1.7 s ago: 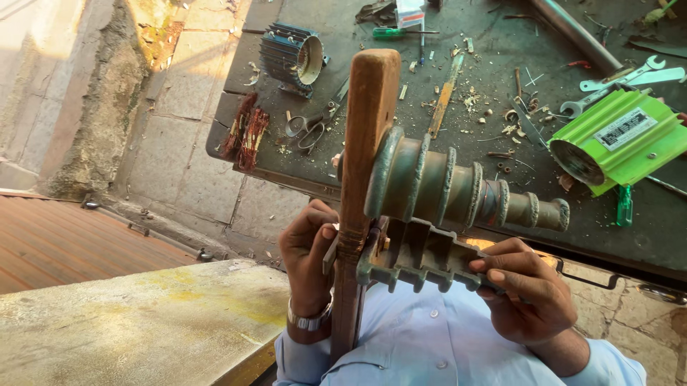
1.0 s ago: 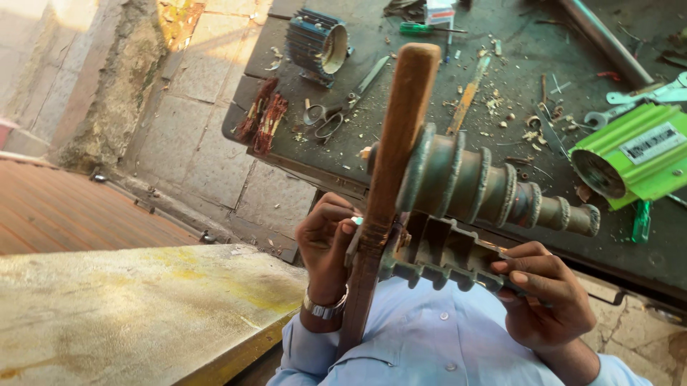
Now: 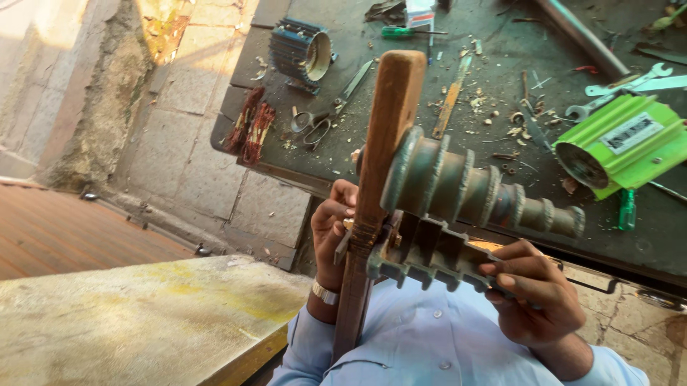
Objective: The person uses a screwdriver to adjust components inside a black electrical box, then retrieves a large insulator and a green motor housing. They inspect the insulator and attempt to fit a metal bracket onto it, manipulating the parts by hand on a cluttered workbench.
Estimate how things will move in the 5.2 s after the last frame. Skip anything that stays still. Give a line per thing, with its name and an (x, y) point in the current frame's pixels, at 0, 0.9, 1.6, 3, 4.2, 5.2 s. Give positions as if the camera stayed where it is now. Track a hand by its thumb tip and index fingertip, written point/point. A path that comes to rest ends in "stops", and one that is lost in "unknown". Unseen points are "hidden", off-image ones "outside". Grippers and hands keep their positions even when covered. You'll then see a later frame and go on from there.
slotted wooden winding jig with stepped metal cones: (370, 220) (370, 217) (373, 215) (354, 221) (256, 139) outside
left hand: (337, 226)/(354, 218) (344, 205)/(375, 204) (339, 203)/(383, 200) (328, 216)/(385, 201) (253, 211)/(141, 94) unknown
right hand: (490, 288)/(505, 273) (484, 291)/(498, 279) (479, 291)/(497, 272) (433, 263)/(431, 244) (362, 221)/(329, 186) (437, 45)/(290, 72)

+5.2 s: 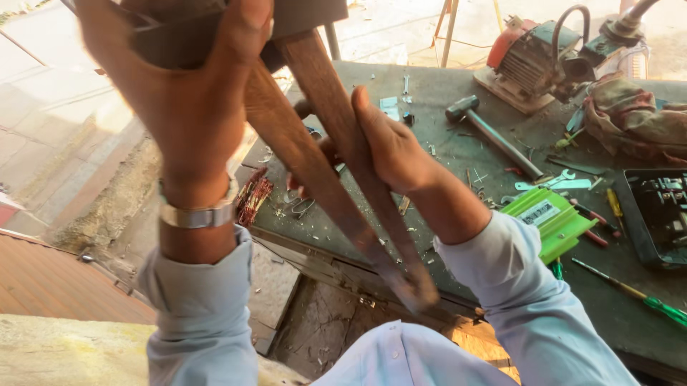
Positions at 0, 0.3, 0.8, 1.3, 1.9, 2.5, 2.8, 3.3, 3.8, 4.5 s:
slotted wooden winding jig with stepped metal cones: (295, 59) (325, 116) (412, 195) (445, 206) (447, 208) (453, 206) (451, 205) (455, 207) stops
left hand: (261, 26)/outside (308, 73)/(237, 29) (417, 161)/(375, 157) (448, 217)/(413, 168) (434, 214)/(420, 191) (437, 210)/(426, 190) (439, 210)/(426, 191) (439, 209)/(429, 192) (447, 207)/(436, 185) (445, 207)/(436, 182)
right hand: (361, 88)/(292, 106) (394, 129)/(349, 151) (418, 210)/(440, 159) (457, 193)/(446, 183) (462, 191)/(454, 192) (465, 186)/(459, 185) (464, 186)/(458, 181) (466, 181)/(465, 186) (474, 169)/(471, 191) (465, 179)/(460, 173)

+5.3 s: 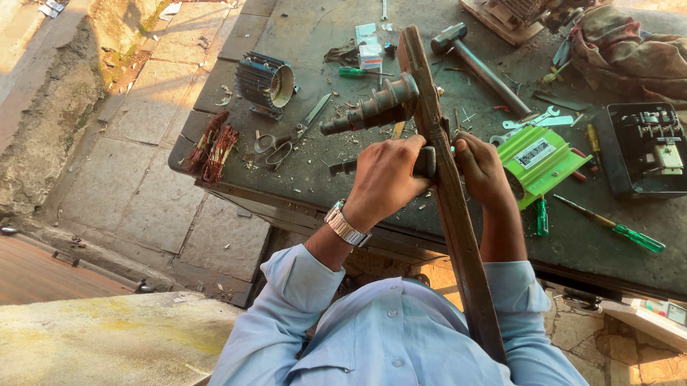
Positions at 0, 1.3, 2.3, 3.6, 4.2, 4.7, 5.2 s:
slotted wooden winding jig with stepped metal cones: (447, 174) (438, 185) (442, 184) (446, 181) (453, 178) (445, 178) (434, 175)
left hand: (433, 181)/(418, 158) (415, 187)/(410, 167) (423, 188)/(424, 135) (429, 183)/(432, 127) (430, 180)/(439, 123) (425, 174)/(424, 123) (418, 178)/(407, 98)
right hand: (458, 142)/(456, 159) (448, 151)/(444, 169) (455, 155)/(446, 167) (460, 151)/(449, 160) (465, 146)/(466, 164) (458, 146)/(456, 163) (445, 145)/(447, 163)

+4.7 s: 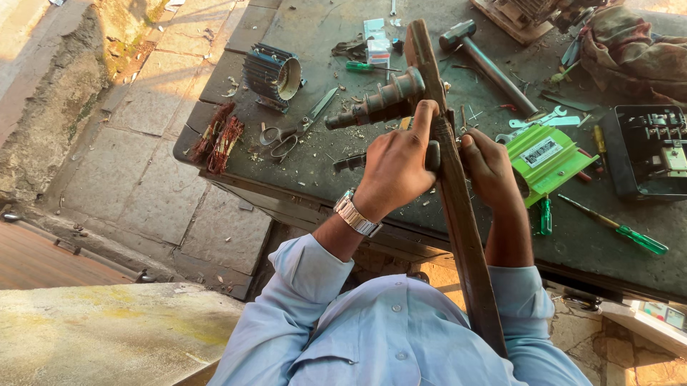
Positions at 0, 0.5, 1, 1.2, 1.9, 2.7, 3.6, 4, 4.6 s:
left hand: (432, 164)/(434, 112) (425, 169)/(417, 87) (426, 165)/(413, 79) (420, 169)/(409, 82) (423, 168)/(417, 80) (429, 166)/(434, 78) stops
right hand: (466, 138)/(463, 155) (452, 137)/(454, 156) (458, 131)/(442, 147) (451, 138)/(440, 148) (458, 129)/(439, 146) (466, 135)/(455, 145) (465, 132)/(456, 150) (462, 136)/(457, 152) (463, 129)/(455, 143)

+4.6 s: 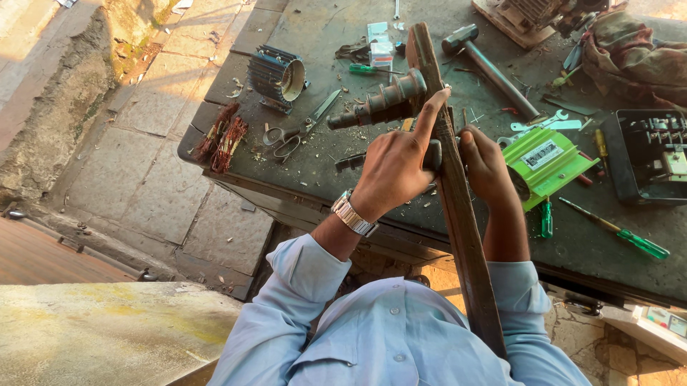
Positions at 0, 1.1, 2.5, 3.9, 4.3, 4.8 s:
slotted wooden winding jig with stepped metal cones: (452, 169) (451, 168) (458, 183) (409, 207) (408, 207) (398, 202)
left hand: (431, 166)/(441, 86) (432, 164)/(446, 89) (439, 177)/(454, 112) (411, 206)/(406, 189) (405, 202)/(401, 182) (403, 197)/(396, 178)
right hand: (465, 134)/(456, 148) (463, 139)/(458, 141) (462, 230)/(459, 182) (449, 229)/(432, 225) (438, 232)/(434, 240) (441, 267)/(447, 258)

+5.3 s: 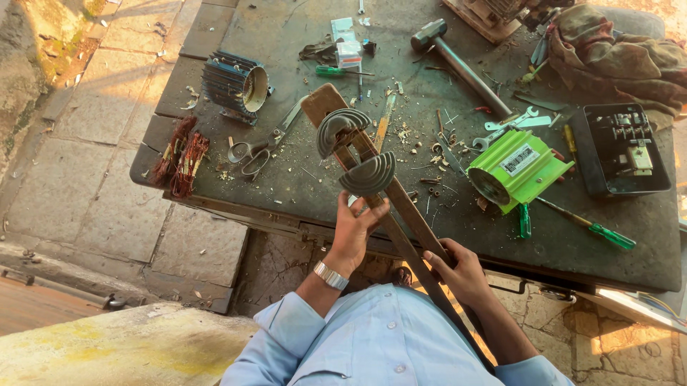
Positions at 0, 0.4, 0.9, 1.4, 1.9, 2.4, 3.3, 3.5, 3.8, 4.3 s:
slotted wooden winding jig with stepped metal cones: (384, 198) (381, 174) (365, 152) (364, 138) (364, 143) (366, 146) (363, 144) (362, 143) (367, 139) (376, 137)
left hand: (382, 208)/(358, 186) (347, 227)/(323, 205) (318, 233)/(309, 220) (257, 234)/(245, 222) (259, 234)/(247, 222) (275, 226)/(264, 216) (291, 216)/(280, 205) (296, 215)/(288, 205) (315, 213)/(307, 201) (342, 217)/(332, 206)
right hand: (425, 255)/(427, 252) (413, 228)/(417, 230) (387, 184)/(405, 174) (384, 168)/(399, 160) (380, 172)/(391, 156) (378, 212)/(388, 176) (390, 217)/(402, 185) (390, 216)/(402, 183) (394, 216)/(405, 181) (411, 203)/(418, 168)

